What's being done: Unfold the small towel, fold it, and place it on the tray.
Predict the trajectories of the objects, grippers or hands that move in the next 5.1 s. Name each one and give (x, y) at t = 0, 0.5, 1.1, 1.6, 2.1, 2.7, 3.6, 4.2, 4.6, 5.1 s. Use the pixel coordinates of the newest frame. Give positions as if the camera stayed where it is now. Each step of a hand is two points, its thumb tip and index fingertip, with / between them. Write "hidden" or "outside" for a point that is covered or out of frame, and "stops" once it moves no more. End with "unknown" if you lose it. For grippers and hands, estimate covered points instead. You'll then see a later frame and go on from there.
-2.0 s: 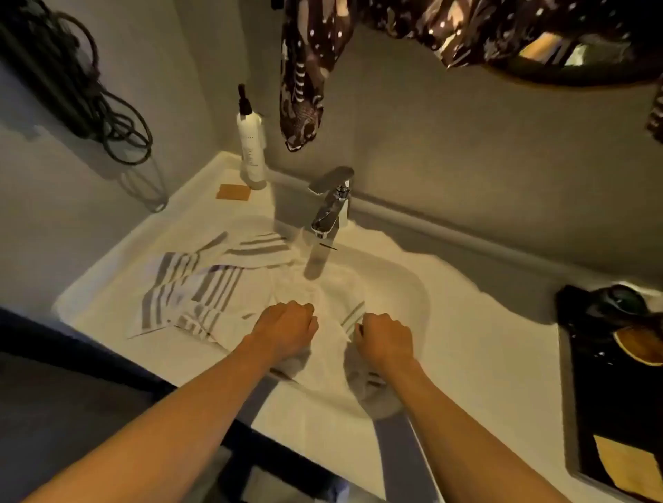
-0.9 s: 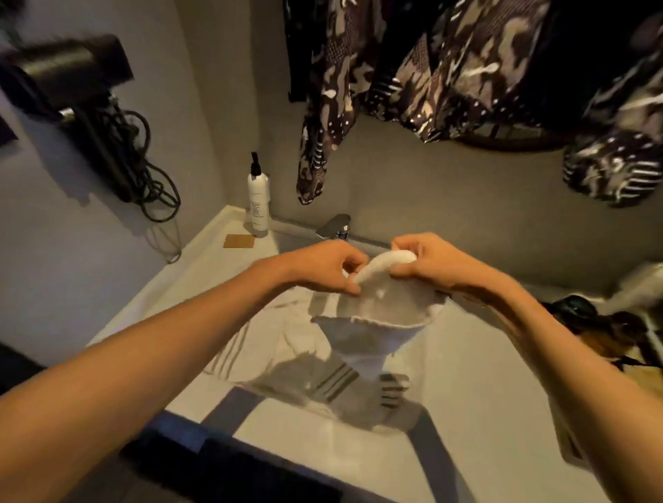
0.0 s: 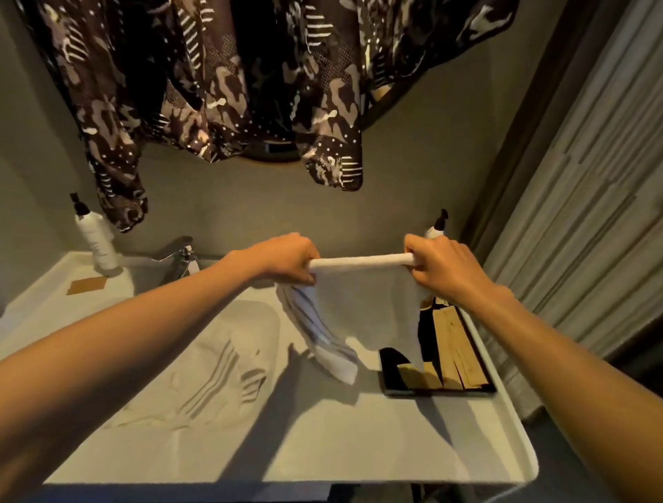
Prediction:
small white striped towel: (352, 306) (333, 396) (332, 392) (331, 389) (369, 405) (342, 404) (326, 411) (363, 379) (407, 335) (402, 325)
left hand: (311, 278)/(309, 274) (260, 435)/(266, 432) (267, 351)/(263, 353) (331, 410)/(340, 392) (320, 400)/(325, 393) (322, 423)/(328, 399) (317, 396)/(291, 401) (344, 350)/(340, 355) (393, 314)/(384, 320) (401, 328)/(402, 310)
right hand: (412, 264)/(416, 261) (395, 455)/(393, 435) (396, 364)/(402, 373) (385, 373)/(389, 367) (390, 361)/(392, 362) (357, 411)/(378, 409) (330, 421)/(353, 411) (378, 372)/(377, 364) (431, 313)/(439, 313) (421, 329)/(418, 317)

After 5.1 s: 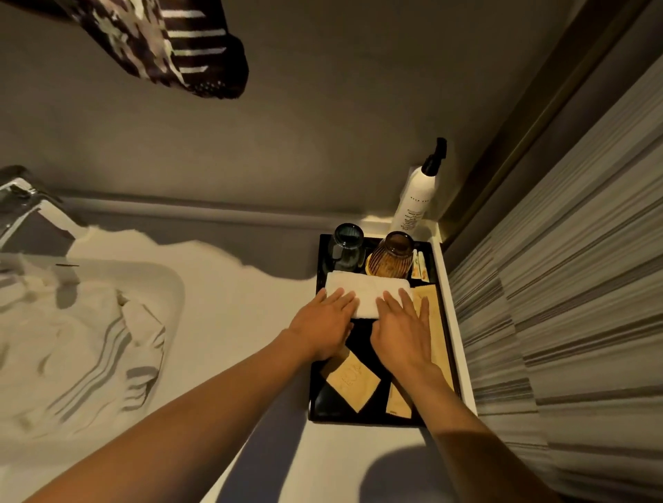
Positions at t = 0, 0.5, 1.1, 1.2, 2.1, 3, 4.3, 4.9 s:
small white striped towel: (368, 292) (390, 283) stops
small white striped towel: hidden hidden hidden hidden outside (52, 275) (120, 349) outside
large white striped towel: (57, 353) (57, 353) (57, 353) (56, 362) outside (42, 399) outside outside
left hand: (350, 323)/(357, 293) (147, 314)/(157, 293) (41, 428)/(34, 401) (33, 421)/(42, 403) outside outside (55, 327)/(52, 327) outside
right hand: (379, 324)/(380, 303) (209, 272)/(217, 275) (117, 388)/(134, 360) (124, 380)/(132, 372) (109, 248)/(121, 244) (123, 264)/(140, 257) (272, 339)/(269, 322) outside

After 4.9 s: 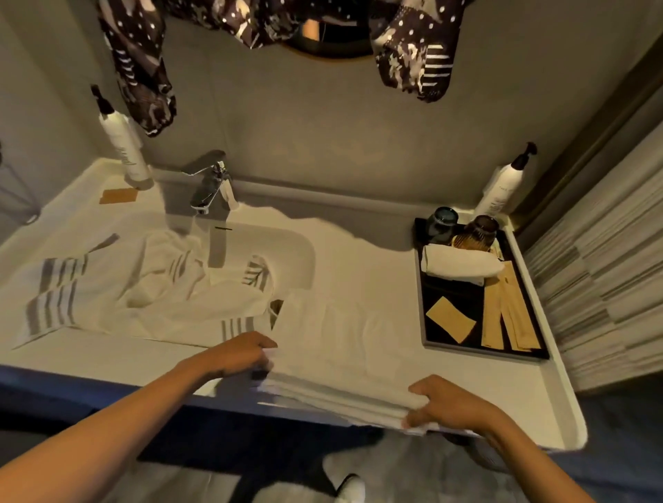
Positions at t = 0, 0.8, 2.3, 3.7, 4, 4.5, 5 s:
small white striped towel: (342, 363) (351, 347) (351, 363) (348, 358) (352, 350) (360, 354) (340, 356)
left hand: (267, 370)/(265, 369) (330, 358)/(335, 328) (339, 364)/(342, 335) (350, 327)/(361, 300) (361, 312)/(363, 313) (359, 344)/(366, 348) (339, 331)/(327, 312)
right hand: (403, 425)/(415, 418) (404, 376)/(402, 352) (370, 385)/(379, 364) (347, 378)/(368, 372) (323, 375)/(368, 342) (386, 348)/(394, 347) (349, 352)/(349, 352)

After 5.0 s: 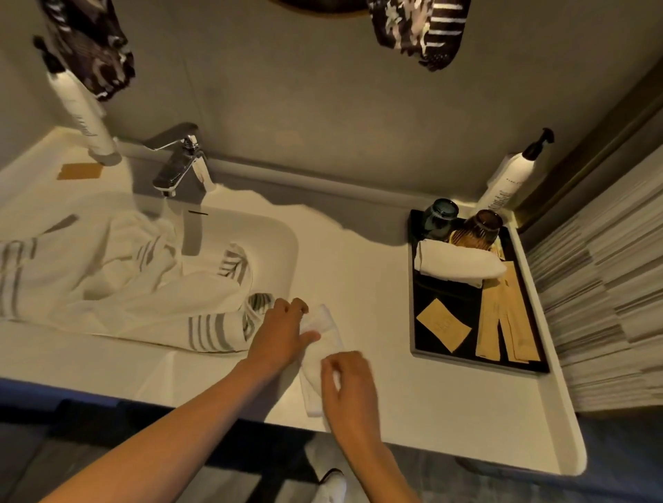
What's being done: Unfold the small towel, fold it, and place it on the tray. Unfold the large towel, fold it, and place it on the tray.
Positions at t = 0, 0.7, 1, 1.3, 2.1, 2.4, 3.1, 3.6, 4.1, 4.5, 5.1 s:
small white striped towel: (321, 358) (426, 318) (453, 302) (443, 301) (469, 300) stops
large white striped towel: (161, 309) (161, 309) (161, 309) (161, 309) (161, 309) (185, 312) (284, 219) (335, 299) (344, 344) (338, 341) (403, 344)
left hand: (318, 334)/(307, 311) (421, 297)/(402, 286) (450, 291)/(449, 264) (446, 308)/(439, 298) (132, 328)/(132, 315) (163, 337)/(162, 299) (185, 159)/(186, 153) (178, 345)/(205, 340) (297, 392)/(289, 395) (293, 387)/(294, 387) (456, 303)/(438, 323)
right hand: (325, 362)/(327, 361) (474, 320)/(483, 315) (508, 282)/(521, 276) (478, 321)/(471, 318) (219, 297)/(235, 301) (206, 333)/(217, 331) (419, 159)/(409, 145) (472, 389)/(470, 377) (469, 325)/(468, 337) (459, 305)/(459, 315) (551, 262)/(548, 265)

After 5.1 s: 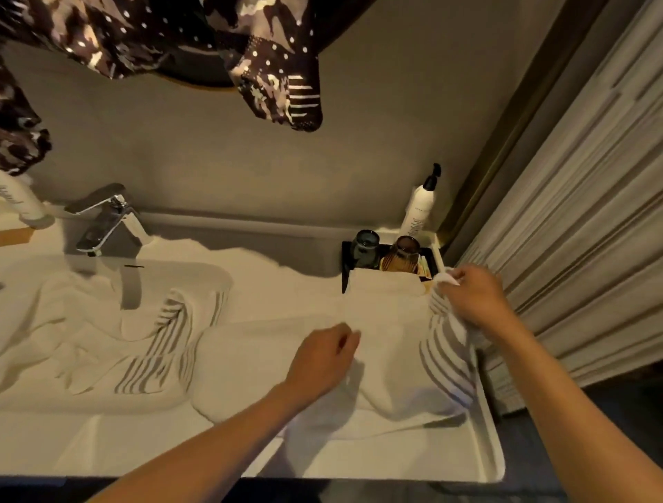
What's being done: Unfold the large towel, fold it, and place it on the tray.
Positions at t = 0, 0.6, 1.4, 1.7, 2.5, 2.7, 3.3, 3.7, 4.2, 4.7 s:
large white striped towel: (326, 373) (356, 383) (337, 355) (302, 348) (283, 361) (278, 369) (290, 389) (298, 387) (286, 374) (275, 387)
left hand: (359, 330)/(348, 350) (437, 256)/(450, 253) (352, 276)/(365, 264) (222, 275)/(226, 277) (217, 391)/(218, 351) (195, 368)/(192, 361) (348, 287)/(344, 282) (343, 265)/(346, 266) (254, 402)/(253, 366) outside/(252, 452)
right hand: (439, 281)/(438, 284) (464, 362)/(470, 373) (335, 332)/(356, 341) (191, 341)/(205, 350) (249, 360)/(263, 338) (251, 367)/(265, 339) (344, 351)/(350, 362) (358, 340)/(361, 345) (295, 413)/(304, 388) outside/(336, 439)

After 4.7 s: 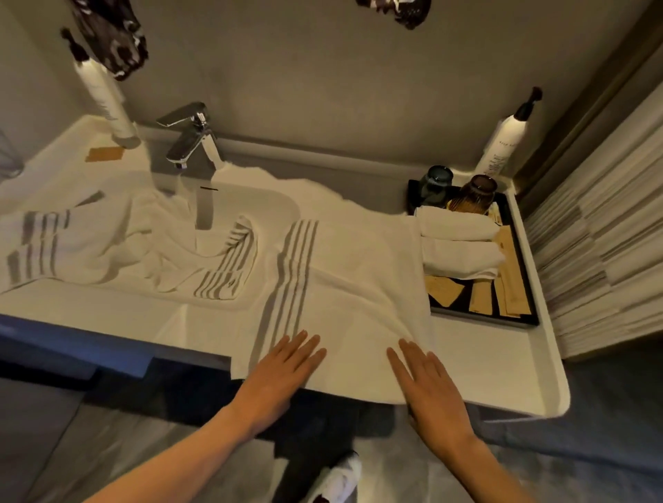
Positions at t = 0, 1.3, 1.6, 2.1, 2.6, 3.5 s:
large white striped towel: (337, 306) (334, 296) (332, 297) (338, 309) (356, 304) (337, 306)
left hand: (281, 393)/(319, 352) (334, 310)/(340, 284) (328, 313)/(334, 287) (336, 327)/(342, 299) (337, 282)/(348, 281) (308, 315)/(323, 298)
right hand: (419, 421)/(396, 355) (387, 319)/(379, 306) (399, 281)/(419, 280) (416, 287)/(420, 289) (375, 248)/(386, 250) (361, 305)/(367, 289)

